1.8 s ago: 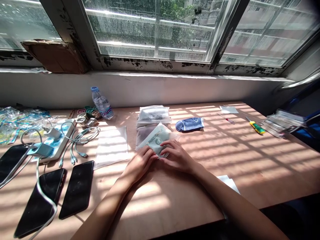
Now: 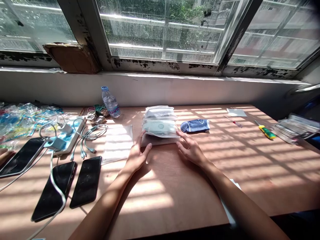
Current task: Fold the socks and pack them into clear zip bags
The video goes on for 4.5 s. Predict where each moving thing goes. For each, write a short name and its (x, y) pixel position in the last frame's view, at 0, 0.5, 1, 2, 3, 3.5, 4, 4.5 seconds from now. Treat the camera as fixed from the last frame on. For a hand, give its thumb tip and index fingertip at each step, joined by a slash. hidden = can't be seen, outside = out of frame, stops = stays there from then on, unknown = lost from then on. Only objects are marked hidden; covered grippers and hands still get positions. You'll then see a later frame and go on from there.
empty clear zip bag: (118, 143) (118, 143) (118, 143) (149, 148) (164, 192) (148, 165) (151, 181) (152, 187)
left hand: (149, 143)/(146, 133) (148, 146)/(146, 132) (148, 148)/(146, 131) (160, 164)/(168, 159) (162, 155)/(161, 161) (136, 136)/(137, 141) (153, 148)/(154, 147) (160, 160)/(163, 161)
right hand: (178, 142)/(175, 132) (176, 146)/(173, 133) (177, 143)/(173, 130) (174, 150)/(169, 140) (167, 159)/(166, 162) (170, 166)/(172, 170) (185, 138)/(183, 139) (188, 133)/(189, 127)

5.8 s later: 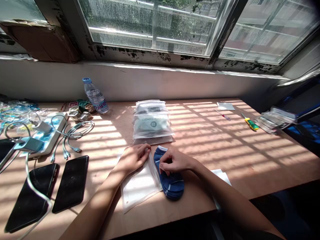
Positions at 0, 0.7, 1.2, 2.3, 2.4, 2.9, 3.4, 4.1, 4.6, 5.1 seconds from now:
left hand: (149, 151)/(150, 151) (153, 157)/(158, 155) (153, 157)/(159, 153) (153, 157)/(159, 152) (153, 157)/(160, 152) (153, 157)/(158, 153) (153, 157)/(159, 152) (153, 158)/(159, 153) (153, 157)/(160, 152) (157, 157)/(155, 153)
right hand: (161, 169)/(163, 175) (158, 162)/(162, 169) (161, 155)/(165, 162) (163, 138)/(162, 147) (164, 136)/(163, 145) (184, 107)/(172, 121) (174, 121)/(169, 136) (171, 135)/(167, 145) (169, 138)/(168, 147) (163, 152)/(159, 150)

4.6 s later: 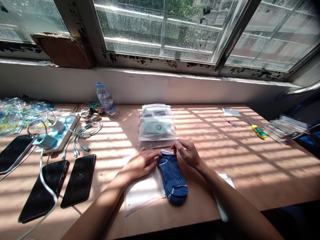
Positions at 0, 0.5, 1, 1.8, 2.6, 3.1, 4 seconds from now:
left hand: (157, 160)/(164, 155) (161, 160)/(159, 156) (158, 157)/(160, 158) (158, 155)/(159, 150) (155, 154)/(159, 151) (157, 153)/(159, 150) (157, 153)/(158, 154)
right hand: (174, 142)/(172, 151) (167, 155)/(163, 153) (168, 155)/(165, 156) (168, 156)/(167, 155) (168, 157)/(166, 155) (171, 163)/(168, 157) (171, 165)/(169, 158)

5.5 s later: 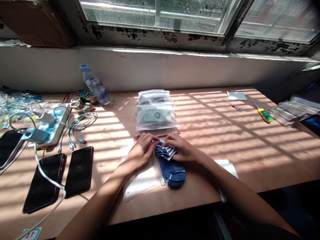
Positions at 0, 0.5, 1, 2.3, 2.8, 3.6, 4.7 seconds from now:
empty clear zip bag: (142, 174) (142, 174) (142, 174) (142, 174) (138, 176) (143, 156) (146, 137)
stack of blue socks: (171, 165) (172, 167) (171, 165) (169, 153) (172, 148) (173, 145) (170, 153)
left hand: (156, 142)/(159, 144) (159, 148)/(160, 144) (158, 143)/(159, 142) (158, 143)/(155, 130) (153, 156)/(159, 144) (153, 155)/(156, 158) (151, 142)/(157, 140)
right hand: (168, 153)/(161, 148) (172, 157)/(166, 151) (168, 153)/(165, 147) (164, 142)/(161, 138) (171, 136)/(167, 134) (171, 131)/(169, 133) (161, 141)/(162, 138)

